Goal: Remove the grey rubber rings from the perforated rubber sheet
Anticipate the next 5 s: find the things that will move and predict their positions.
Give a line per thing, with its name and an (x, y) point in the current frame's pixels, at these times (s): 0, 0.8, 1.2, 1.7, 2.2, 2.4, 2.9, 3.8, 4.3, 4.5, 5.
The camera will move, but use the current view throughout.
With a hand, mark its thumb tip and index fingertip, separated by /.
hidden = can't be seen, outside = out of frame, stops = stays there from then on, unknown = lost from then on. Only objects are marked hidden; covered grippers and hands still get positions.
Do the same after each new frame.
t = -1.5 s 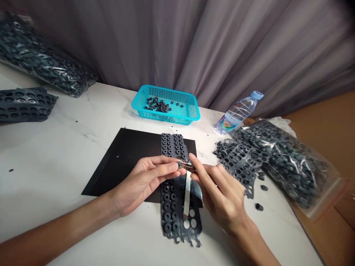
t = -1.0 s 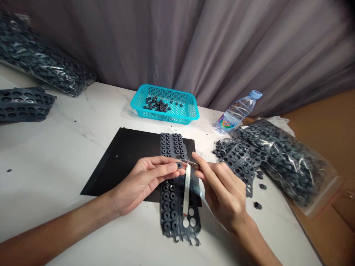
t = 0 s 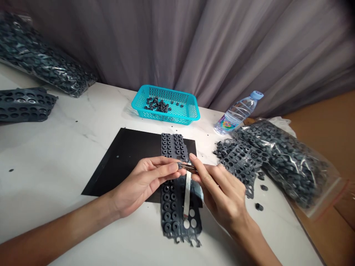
perforated grey rubber sheet: (177, 189) (177, 189) (177, 189) (177, 189) (177, 189) (177, 189) (177, 189) (180, 184) (177, 192) (171, 200) (168, 207)
pink thread snips: (192, 168) (192, 169) (192, 169) (193, 170) (193, 170) (193, 169) (208, 149) (209, 154) (209, 158) stops
white craft knife: (187, 191) (187, 191) (187, 191) (187, 191) (187, 191) (187, 191) (187, 191) (187, 191) (199, 199) (207, 188) (230, 175)
left hand: (178, 165)/(180, 164) (179, 165)/(180, 164) (180, 166)/(181, 166) (179, 166)/(181, 165) (179, 166)/(180, 165) (181, 167)/(181, 166) (179, 165)/(180, 161) (181, 173)/(183, 160) (176, 199)/(181, 168) (168, 208)/(177, 175) (176, 169)/(181, 166)
right hand: (197, 174)/(196, 154) (196, 174)/(196, 155) (197, 175)/(196, 157) (200, 175)/(199, 155) (198, 174)/(197, 154) (198, 175)/(196, 155) (207, 154)/(206, 142) (197, 158)/(199, 148) (196, 183)/(188, 155) (207, 164)/(198, 164) (210, 157)/(194, 160)

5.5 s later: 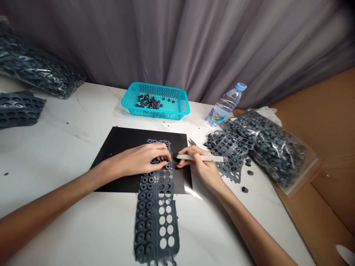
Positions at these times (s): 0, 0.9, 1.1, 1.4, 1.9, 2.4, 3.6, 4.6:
white craft knife: (201, 158) (198, 164) (198, 164) (197, 164) (198, 166) (198, 167) (199, 166) (197, 169)
right hand: (188, 148)/(181, 155) (176, 161)/(177, 163) (175, 161)/(176, 163) (175, 161)/(176, 163) (177, 166)/(176, 164) (176, 164)/(175, 164) (177, 165)/(176, 163) (174, 166)/(174, 165)

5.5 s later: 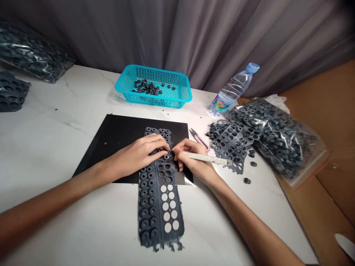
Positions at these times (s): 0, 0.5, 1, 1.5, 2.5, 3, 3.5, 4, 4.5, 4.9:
white craft knife: (201, 157) (200, 158) (200, 159) (199, 159) (211, 158) (201, 156) (199, 157) stops
right hand: (177, 155)/(176, 154) (176, 156)/(174, 154) (175, 155)/(174, 154) (174, 156)/(174, 155) (181, 147)/(182, 147) (174, 151)/(175, 151) stops

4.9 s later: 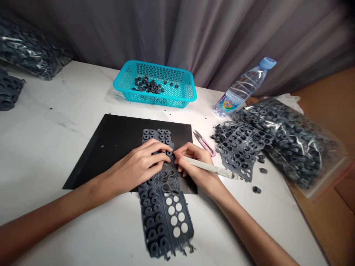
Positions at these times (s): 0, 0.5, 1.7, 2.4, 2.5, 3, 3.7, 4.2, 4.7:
perforated grey rubber sheet: (161, 188) (162, 189) (171, 190) (147, 156) (141, 155) (155, 164) (152, 144) (151, 140) (142, 142)
white craft knife: (206, 166) (206, 167) (201, 173) (178, 132) (164, 125) (165, 145) (189, 145) (195, 186) (190, 199)
left hand: (163, 160)/(169, 163) (163, 154)/(167, 151) (150, 158)/(152, 157) (129, 164)/(119, 168) (129, 168)/(124, 171) (157, 189)/(151, 192) (143, 130)/(143, 114) (142, 115)/(143, 105) (142, 183)/(151, 178)
right hand: (175, 154)/(176, 158) (176, 155)/(178, 157) (170, 151)/(170, 161) (187, 126)/(176, 129) (170, 115)/(163, 116) (166, 139)/(167, 137) (173, 125)/(165, 133) (159, 177)/(161, 176) (155, 181)/(158, 184)

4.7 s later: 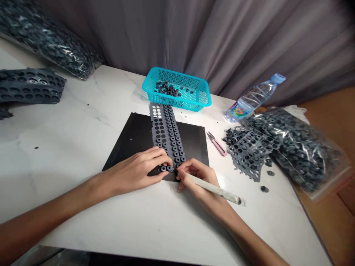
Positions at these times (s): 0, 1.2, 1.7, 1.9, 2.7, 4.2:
white craft knife: (210, 187) (208, 188) (209, 189) (209, 191) (214, 191) (205, 195)
left hand: (167, 172)/(174, 169) (169, 170)/(172, 171) (171, 171)/(173, 169) (170, 172)/(171, 171) (168, 164)/(169, 166) (162, 173)/(167, 173)
right hand: (179, 171)/(180, 174) (179, 172)/(180, 176) (179, 173)/(180, 177) (178, 173)/(180, 179) (182, 171)/(185, 177) (173, 175)/(175, 179)

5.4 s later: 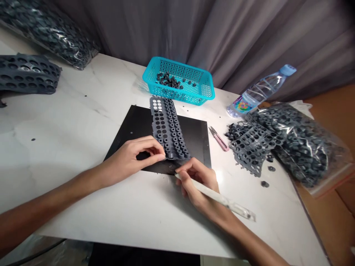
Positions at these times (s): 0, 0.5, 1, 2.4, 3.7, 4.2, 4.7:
perforated grey rubber sheet: (168, 129) (167, 132) (167, 131) (166, 135) stops
white craft knife: (214, 195) (206, 190) (204, 190) (212, 187) (178, 199) (177, 200) (192, 194)
small grey rubber ring: hidden hidden hidden (165, 171) (166, 172) (161, 155) (169, 166)
left hand: (164, 156)/(162, 157) (164, 167)/(166, 166) (163, 167)/(168, 166) (160, 168)/(162, 168) (166, 176)/(163, 172) (161, 154)/(159, 151) (167, 169)/(168, 161)
right hand: (180, 169)/(182, 176) (175, 170)/(175, 174) (173, 168)/(174, 172) (183, 162)/(180, 165) (173, 170)/(172, 173) (177, 171)/(174, 177) (188, 168)/(185, 166)

